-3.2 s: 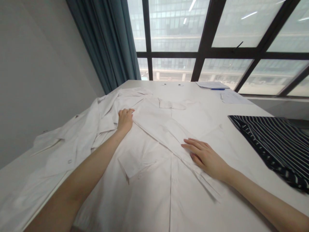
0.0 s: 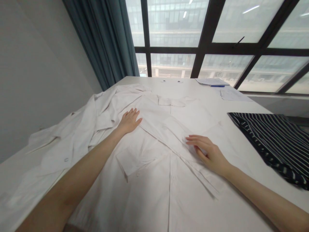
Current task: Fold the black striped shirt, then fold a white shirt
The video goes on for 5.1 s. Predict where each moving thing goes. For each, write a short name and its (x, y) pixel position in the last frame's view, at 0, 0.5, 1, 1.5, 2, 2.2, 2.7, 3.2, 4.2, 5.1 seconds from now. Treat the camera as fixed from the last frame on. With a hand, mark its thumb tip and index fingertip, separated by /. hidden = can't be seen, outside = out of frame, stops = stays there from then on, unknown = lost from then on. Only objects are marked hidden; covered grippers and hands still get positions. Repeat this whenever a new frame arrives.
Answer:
white button-up shirt: (170, 155) (171, 156) (171, 155) (170, 155) (170, 155) (170, 155) (170, 155) (170, 155) (170, 155) (170, 145)
left hand: (141, 118)/(139, 112) (140, 118)/(141, 112) (154, 155)/(165, 149) (139, 166)/(149, 161) (139, 172)/(151, 168) (139, 170)/(151, 166) (138, 168)/(149, 164) (140, 177)/(154, 163) (141, 130)/(146, 124) (147, 89)/(145, 88)
right hand: (197, 147)/(186, 145) (191, 152)/(181, 148) (190, 151)/(181, 147) (190, 151)/(181, 148) (190, 152)/(181, 148) (190, 152)/(181, 148) (191, 152)/(181, 148) (191, 152)/(181, 148) (206, 126)/(202, 124) (204, 93)/(204, 95)

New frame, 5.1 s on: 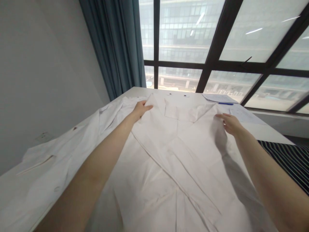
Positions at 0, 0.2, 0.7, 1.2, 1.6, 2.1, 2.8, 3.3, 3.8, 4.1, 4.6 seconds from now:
white button-up shirt: (176, 174) (177, 187) (179, 217) (177, 203) (178, 179) (178, 179) (181, 186) (182, 187) (181, 184) stops
left hand: (155, 107)/(152, 104) (142, 111)/(140, 106) (98, 191)/(109, 192) (122, 141)/(129, 139) (125, 124)/(130, 123) (136, 210)/(148, 193) (112, 171)/(121, 163) (117, 186)/(125, 172) (117, 185)/(121, 172) outside/(145, 213) outside/(139, 230)
right hand: (215, 115)/(214, 116) (244, 124)/(241, 122) outside unknown

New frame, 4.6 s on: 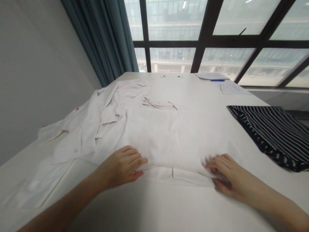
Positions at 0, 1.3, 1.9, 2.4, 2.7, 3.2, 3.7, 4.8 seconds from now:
right hand: (219, 179)/(207, 175) (232, 147)/(232, 138) (232, 149)/(229, 140) (228, 155)/(223, 141) (229, 157)/(222, 143) (231, 153)/(228, 139) (191, 175)/(178, 156) (195, 141)/(187, 136)

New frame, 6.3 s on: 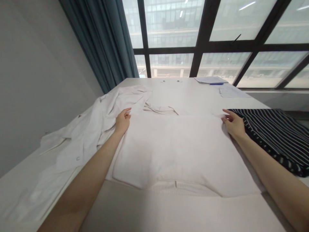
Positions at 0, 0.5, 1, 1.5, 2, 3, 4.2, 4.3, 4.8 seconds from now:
left hand: (130, 116)/(131, 109) (142, 118)/(145, 111) (176, 131)/(177, 122) (153, 126)/(153, 118) (130, 117)/(133, 111) (129, 117)/(132, 112) (128, 120)/(132, 113) (128, 121)/(132, 113) (128, 126)/(133, 114)
right hand: (222, 118)/(222, 110) (213, 119)/(211, 112) (183, 129)/(179, 121) (207, 126)/(207, 118) (221, 123)/(221, 116) unknown

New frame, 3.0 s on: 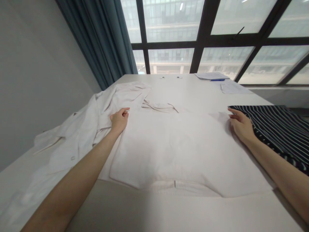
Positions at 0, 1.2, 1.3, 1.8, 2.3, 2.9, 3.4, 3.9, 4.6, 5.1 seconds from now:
left hand: (127, 114)/(130, 109) (126, 118)/(130, 110) (126, 119)/(130, 110) (126, 124)/(131, 112) (127, 122)/(129, 112) (149, 125)/(152, 118) (145, 122)/(146, 116) (143, 122)/(145, 115) (149, 125)/(153, 119) (149, 125)/(153, 119)

